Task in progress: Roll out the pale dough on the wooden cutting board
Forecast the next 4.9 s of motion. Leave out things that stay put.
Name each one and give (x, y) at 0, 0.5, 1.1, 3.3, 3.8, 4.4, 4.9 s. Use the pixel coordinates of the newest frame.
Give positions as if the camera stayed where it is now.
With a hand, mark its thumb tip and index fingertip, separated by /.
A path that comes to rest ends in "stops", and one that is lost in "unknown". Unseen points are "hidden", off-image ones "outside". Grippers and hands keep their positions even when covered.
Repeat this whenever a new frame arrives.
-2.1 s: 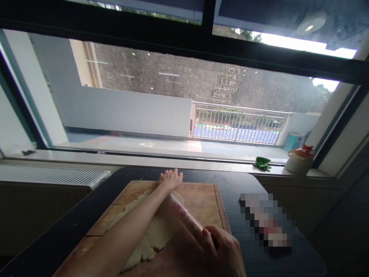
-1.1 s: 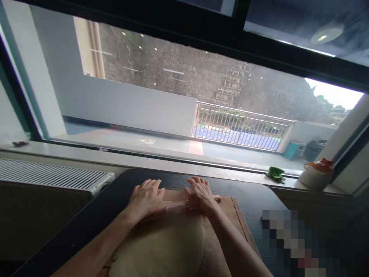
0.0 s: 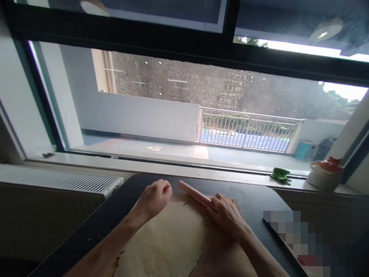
wooden rolling pin: (212, 205) (223, 207) (224, 207) (221, 205) (221, 205) (226, 204) (220, 208)
left hand: (169, 190)/(169, 195) (178, 198)/(175, 203) (183, 200)/(183, 206) unknown
right hand: (211, 210)/(212, 208) (202, 201)/(202, 195) (194, 205)/(191, 200) (190, 205)/(187, 205) (189, 201)/(188, 201) (211, 202)/(209, 200) (207, 208)/(204, 207)

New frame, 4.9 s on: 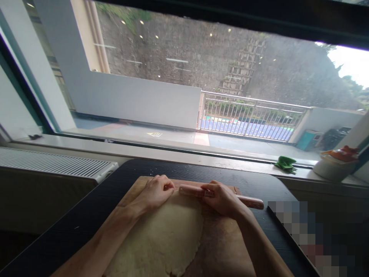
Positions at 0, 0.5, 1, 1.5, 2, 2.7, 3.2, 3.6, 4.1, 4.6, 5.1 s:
wooden rolling pin: (221, 197) (218, 198) (218, 192) (223, 210) (223, 206) (206, 200) (210, 202) (210, 197) (218, 194) stops
left hand: (173, 187)/(173, 191) (180, 171)/(185, 171) (192, 174)/(190, 169) (189, 182)/(192, 176) (187, 177)/(187, 173) (173, 185)/(177, 184) (185, 180)/(185, 173) (189, 166)/(186, 165) (179, 187)/(178, 192) (184, 188)/(184, 193) (186, 190)/(182, 193)
right hand: (206, 197)/(203, 195) (206, 198)/(201, 199) (213, 186)/(212, 195) (201, 194)/(202, 205) (200, 199)/(202, 202) (203, 187)/(203, 196) (207, 188)/(204, 194) (197, 192)/(201, 191) (206, 191)/(208, 191) stops

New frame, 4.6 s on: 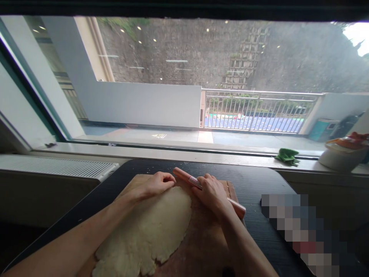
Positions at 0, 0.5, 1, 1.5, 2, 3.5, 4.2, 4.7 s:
wooden rolling pin: (208, 189) (207, 189) (206, 190) (203, 180) (173, 152) (174, 149) (171, 149) (166, 155)
pale sheet of dough: (149, 229) (148, 230) (145, 232) (145, 234) (142, 227) (138, 234) stops
left hand: (174, 184)/(175, 188) (176, 186)/(174, 189) (171, 188)/(175, 188) (170, 189)/(172, 192) (158, 189)/(158, 194) stops
right hand: (195, 187)/(199, 187) (195, 187)/(199, 187) (196, 190)/(198, 188) (198, 180)/(198, 176) (161, 150)/(166, 158) (163, 152)/(168, 159) (159, 155)/(165, 162) (156, 156)/(163, 162)

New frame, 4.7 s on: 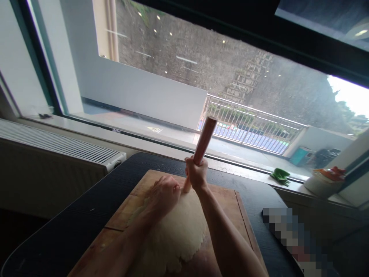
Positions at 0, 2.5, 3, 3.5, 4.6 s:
wooden rolling pin: (198, 157) (209, 189) (205, 184) (204, 184) hidden
pale sheet of dough: (167, 229) (174, 222) (173, 224) (172, 224) (169, 226)
left hand: (177, 186)/(176, 191) (195, 188)/(193, 190) (196, 187)/(193, 194) (199, 187)/(198, 192) (191, 186)/(189, 187)
right hand: (188, 156)/(194, 163) (203, 195)/(203, 195) (199, 191)/(199, 189) (198, 190)/(199, 187) unknown

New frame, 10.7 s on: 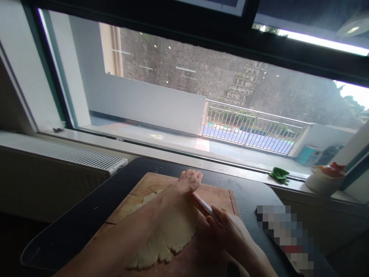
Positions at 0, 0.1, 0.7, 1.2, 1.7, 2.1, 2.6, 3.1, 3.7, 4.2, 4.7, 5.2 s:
wooden rolling pin: (208, 209) (209, 210) (219, 213) (213, 212) (212, 211) (210, 212) (214, 213) (215, 216) (216, 217) (215, 218) (217, 221) (214, 217)
left hand: (203, 178)/(203, 183) (204, 179)/(203, 184) (210, 176)/(206, 179) (167, 187)/(167, 189) (167, 190)/(163, 189) (183, 165)/(181, 171) (204, 177)/(200, 174) (203, 177)/(198, 177) (199, 180)/(195, 181) (196, 181)/(193, 182) (199, 178)/(194, 177) (192, 180)/(191, 176)
right hand: (211, 218)/(209, 216) (213, 219)/(210, 216) (230, 232)/(228, 229) (229, 235)/(226, 224) (229, 236)/(226, 224) (227, 233)/(226, 225) (227, 233)/(226, 225) (230, 236)/(227, 223) (236, 242)/(230, 228) (239, 250)/(231, 230) (238, 250)/(231, 232) (236, 244)/(230, 232)

